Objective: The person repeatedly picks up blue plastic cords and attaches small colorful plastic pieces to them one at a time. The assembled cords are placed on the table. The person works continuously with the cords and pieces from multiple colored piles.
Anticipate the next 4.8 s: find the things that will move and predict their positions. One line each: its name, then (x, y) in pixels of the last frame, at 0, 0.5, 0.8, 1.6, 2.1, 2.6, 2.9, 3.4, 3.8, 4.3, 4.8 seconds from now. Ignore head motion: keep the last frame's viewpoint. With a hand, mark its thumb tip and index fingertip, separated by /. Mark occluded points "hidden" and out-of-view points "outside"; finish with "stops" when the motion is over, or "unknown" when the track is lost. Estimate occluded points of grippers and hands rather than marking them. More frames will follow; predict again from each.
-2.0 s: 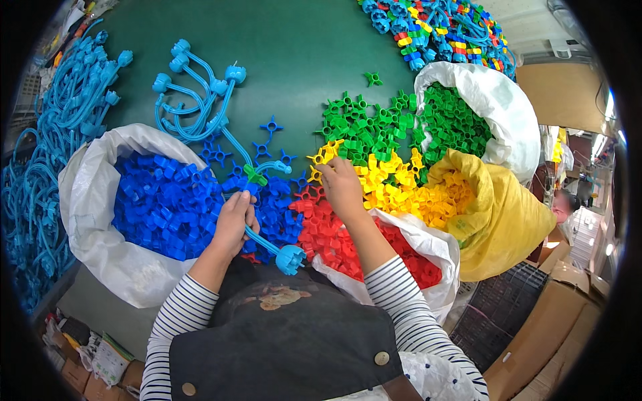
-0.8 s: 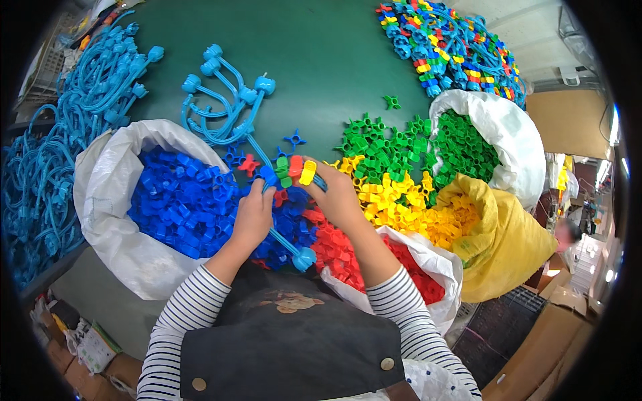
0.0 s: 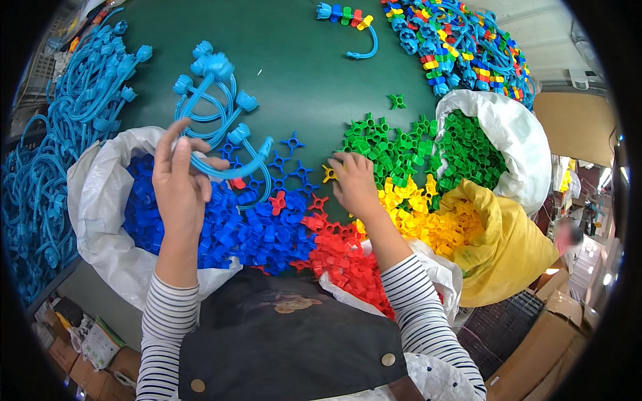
light blue hooked cord: (196, 135) (218, 158) (238, 174) (259, 198) (264, 177) (369, 20) stops
light blue hooked cord: (223, 132) (223, 132) (223, 132) (223, 132) (223, 132) (221, 135) (210, 117) (242, 191) (210, 160) (250, 179) (235, 198)
yellow star piece: (329, 173) (300, 170) (345, 152) (281, 169) (289, 152) (347, 18) hidden hidden hidden hidden hidden
green star piece: hidden hidden hidden (266, 185) (266, 164) (328, 19) hidden hidden hidden hidden hidden
blue star piece: hidden hidden hidden (272, 176) (274, 151) (338, 16) hidden hidden hidden hidden hidden
red star piece: hidden hidden (318, 202) (317, 202) (300, 152) (357, 17) hidden hidden hidden hidden hidden
yellow star piece: hidden hidden hidden hidden hidden (348, 160) (345, 160) (320, 161) (319, 176) (339, 171) (255, 165)
green star piece: hidden hidden hidden hidden hidden hidden hidden hidden hidden (323, 156) (235, 187)
blue star piece: hidden hidden hidden hidden hidden hidden hidden hidden hidden (331, 163) (232, 197)
left hand: (192, 144)/(190, 123) (220, 168)/(216, 168) (233, 166)/(249, 176) (259, 184)/(267, 195) (261, 169)/(269, 180) (218, 146)/(213, 135) (210, 130)/(205, 117) (234, 193)/(224, 183) (206, 171)/(221, 181) (250, 176)/(260, 186) (228, 188)/(237, 198)
right hand: (336, 175)/(335, 161) (303, 176)/(310, 166) (345, 158)/(351, 149) (322, 207)/(325, 194) (307, 156)/(307, 137) (358, 87)/(369, 77) (342, 167)/(360, 145) (328, 164)/(327, 151) (328, 175)/(330, 169) (319, 168)/(330, 155) (284, 210)/(283, 186)

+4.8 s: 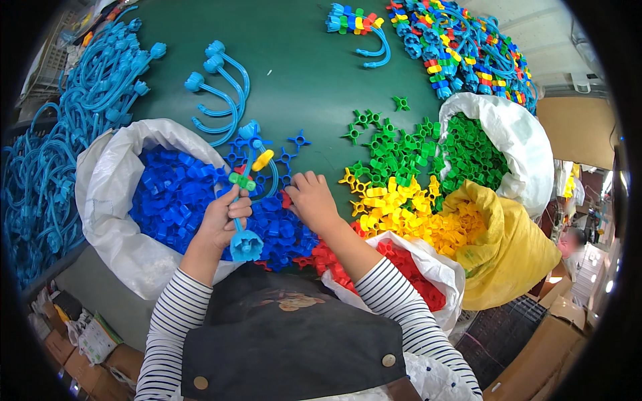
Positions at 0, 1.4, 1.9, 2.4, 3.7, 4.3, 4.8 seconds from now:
light blue hooked cord: (242, 190) (214, 185) (209, 186) (235, 164) (355, 0) stops
light blue hooked cord: (273, 168) (273, 168) (273, 168) (273, 168) (220, 169) (264, 184) (245, 201)
yellow star piece: (263, 160) (264, 166) (259, 175) (271, 130) outside hidden hidden
green star piece: (242, 181) (215, 173) (210, 180) (239, 154) hidden hidden hidden
blue star piece: (239, 190) (218, 163) (211, 169) (245, 139) hidden hidden hidden
red star piece: (287, 198) (222, 152) (218, 159) (255, 132) hidden hidden hidden
green star piece: hidden hidden hidden hidden (299, 161) (306, 162) (248, 188)
blue star piece: hidden hidden hidden hidden (306, 160) (317, 167) (250, 178)
left hand: (235, 182)/(243, 192) (212, 178)/(222, 185) (208, 184)/(219, 190) (235, 162)/(249, 172) (218, 168)/(231, 177) (265, 185)/(271, 198) (245, 193)/(255, 205)
right hand: (289, 207)/(289, 183) (263, 165)/(266, 157) (262, 181)/(264, 172) (273, 132)/(283, 118) (313, 165)/(307, 151) (299, 175)/(308, 158) (339, 186)/(347, 172)

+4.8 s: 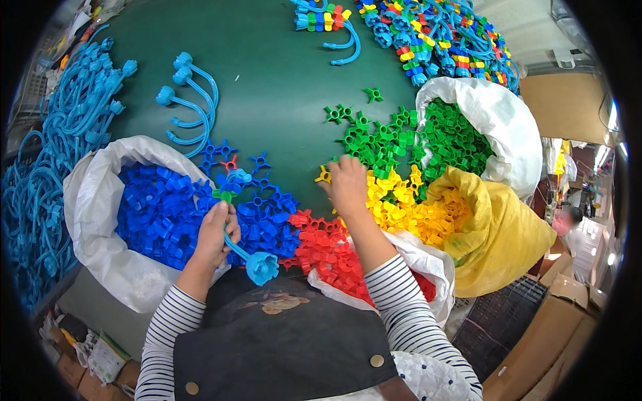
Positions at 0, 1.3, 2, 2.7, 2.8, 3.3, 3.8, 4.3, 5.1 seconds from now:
light blue hooked cord: (223, 209) (236, 194) (329, 11) (329, 11) (329, 11) (329, 11) hidden hidden hidden
light blue hooked cord: (211, 103) (211, 103) (210, 104) (251, 125) (256, 121) (211, 147) (231, 187) (244, 194) (259, 206)
light blue hooked cord: (201, 112) (201, 112) (201, 108) (240, 178) stops
green star piece: (223, 195) (233, 186) (288, 18) hidden hidden hidden hidden hidden hidden
blue star piece: (227, 185) (241, 174) hidden hidden hidden hidden hidden hidden hidden
yellow star piece: (324, 175) (289, 182) (313, 1) hidden hidden hidden hidden hidden hidden
red star piece: hidden (277, 171) (300, 7) hidden hidden hidden hidden hidden hidden
red star piece: hidden hidden (296, 166) (296, 166) (296, 166) (296, 166) (306, 163) (324, 191) (277, 187)
green star piece: hidden hidden (317, 178) (317, 178) (317, 178) (317, 178) (312, 176) (308, 174) (262, 198)
blue star piece: hidden hidden hidden hidden hidden hidden hidden (315, 179) (265, 189)
left hand: (223, 200)/(234, 211) (245, 195)/(243, 199) (219, 131)/(205, 124) (240, 122)/(249, 107) (244, 122)/(250, 109) (213, 160)/(208, 151) (231, 190)/(242, 197) (242, 193)/(253, 199) (256, 200)/(265, 209)
right hand: (317, 184)/(324, 170) (280, 187)/(283, 165) (350, 34)/(362, 29) (305, 184)/(297, 170) (304, 185)/(298, 172) (324, 172)/(334, 159) (302, 163)/(311, 150) (308, 183)/(314, 173) (339, 193)/(344, 177)

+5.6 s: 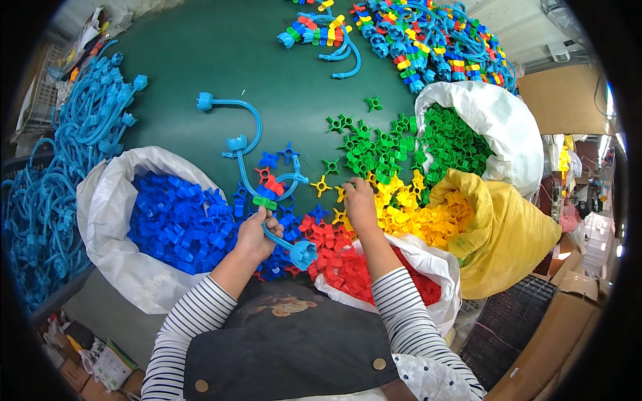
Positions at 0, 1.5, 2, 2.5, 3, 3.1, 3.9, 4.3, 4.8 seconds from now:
light blue hooked cord: (264, 211) (332, 31) (332, 31) (332, 31) (332, 31) (332, 31) hidden hidden hidden
light blue hooked cord: (248, 186) (212, 178) (226, 190) (249, 192) (226, 200) (225, 198) (249, 86) (314, 25) (314, 25)
light blue hooked cord: (250, 107) (250, 107) (250, 107) (250, 107) (250, 107) (250, 107) (250, 107) (249, 118) (217, 154)
yellow star piece: (321, 186) (318, 188) (288, 154) (305, 163) (228, 182) (229, 182) (254, 123) (285, 41) hidden
green star piece: (330, 166) hidden (293, 156) (315, 172) (245, 162) (245, 163) (250, 77) hidden hidden
blue star piece: hidden (279, 154) (279, 154) (294, 158) (224, 194) (224, 194) (257, 136) (278, 45) hidden
red star piece: hidden (265, 174) (265, 174) (265, 174) (268, 175) (266, 177) (268, 60) hidden hidden
left hand: (260, 205)/(268, 213) (211, 173)/(221, 170) (222, 186)/(232, 188) (245, 188)/(256, 193) (219, 194)/(229, 202) (218, 195)/(227, 202) (228, 145)/(225, 136) (238, 119)/(245, 108) (215, 158)/(228, 161)
right hand: (343, 199)/(345, 181) (330, 187)/(325, 178) (288, 161)/(295, 150) (295, 176)/(302, 156) (259, 182)/(275, 169) (262, 179)/(275, 170) (303, 74)/(305, 60) (337, 122)/(346, 107) (314, 178)/(320, 162)

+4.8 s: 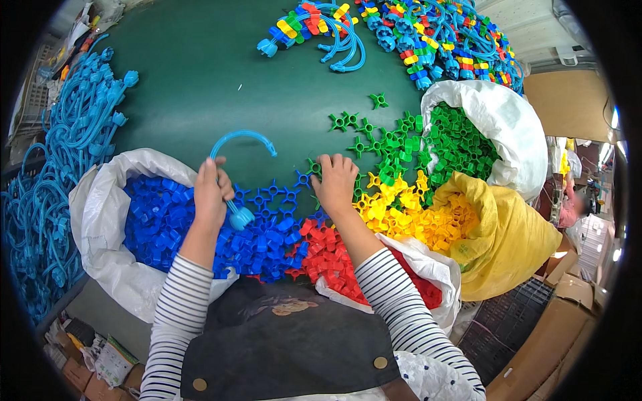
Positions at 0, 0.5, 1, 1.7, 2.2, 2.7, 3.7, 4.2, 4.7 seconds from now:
light blue hooked cord: outside outside outside outside outside outside outside outside (312, 10)
light blue hooked cord: (213, 155) (228, 194) (264, 220) (244, 223) (244, 220) (248, 215) (321, 31) (349, 54) hidden
green star piece: (314, 167) (304, 171) (309, 196) (254, 200) (252, 202) (259, 195) (308, 60) (337, 95) hidden
blue star piece: (303, 179) (302, 184) (300, 190) (246, 209) (246, 211) (252, 204) (303, 66) (336, 104) hidden
yellow star piece: hidden hidden hidden (346, 199) (318, 206) (318, 203) (318, 45) (343, 73) hidden
red star piece: hidden hidden hidden hidden hidden (308, 196) (313, 52) (338, 84) hidden
left hand: (211, 159)/(225, 162) (223, 192)/(236, 195) (257, 212)/(268, 222) (237, 213)/(248, 221) (237, 214)/(247, 222) (241, 213)/(251, 219) (222, 132)/(218, 124) outside (290, 19)/(292, 10)
right hand: (315, 177)/(321, 161) (307, 179)/(313, 166) (294, 211)/(307, 188) (348, 205)/(352, 195) (311, 217)/(319, 203) (306, 207)/(318, 197) (330, 49)/(370, 37) (347, 59)/(358, 49) (343, 21)/(348, 19)

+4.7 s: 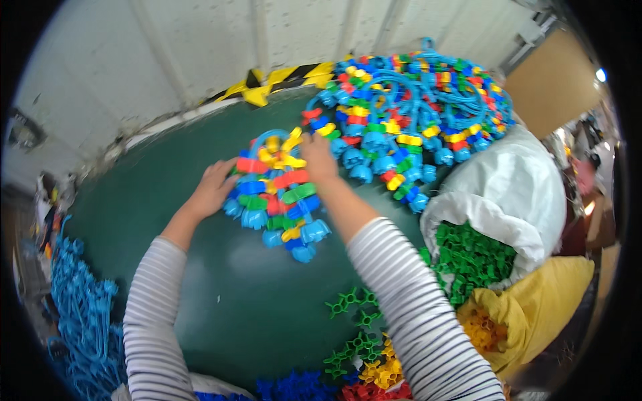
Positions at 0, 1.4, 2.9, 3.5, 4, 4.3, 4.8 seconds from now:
tangled bunch of light blue cords: (80, 301) (80, 301) (116, 326) (112, 304) (112, 304) (118, 317) (166, 337)
light blue hooked cord: hidden hidden (82, 201) (87, 191) (75, 211) (75, 263) (75, 263)
left hand: (237, 180)/(236, 161) (232, 239)/(219, 221) (98, 272)/(94, 255) (109, 176)/(99, 170) (93, 203)/(90, 201) (112, 237)/(111, 234) (91, 245)/(83, 237)
right hand: (298, 151)/(304, 143) (438, 87)/(450, 68) (120, 317)/(125, 300) (161, 341)/(162, 326) (176, 227)/(178, 216) (195, 254)/(204, 248) (267, 335)/(281, 333)

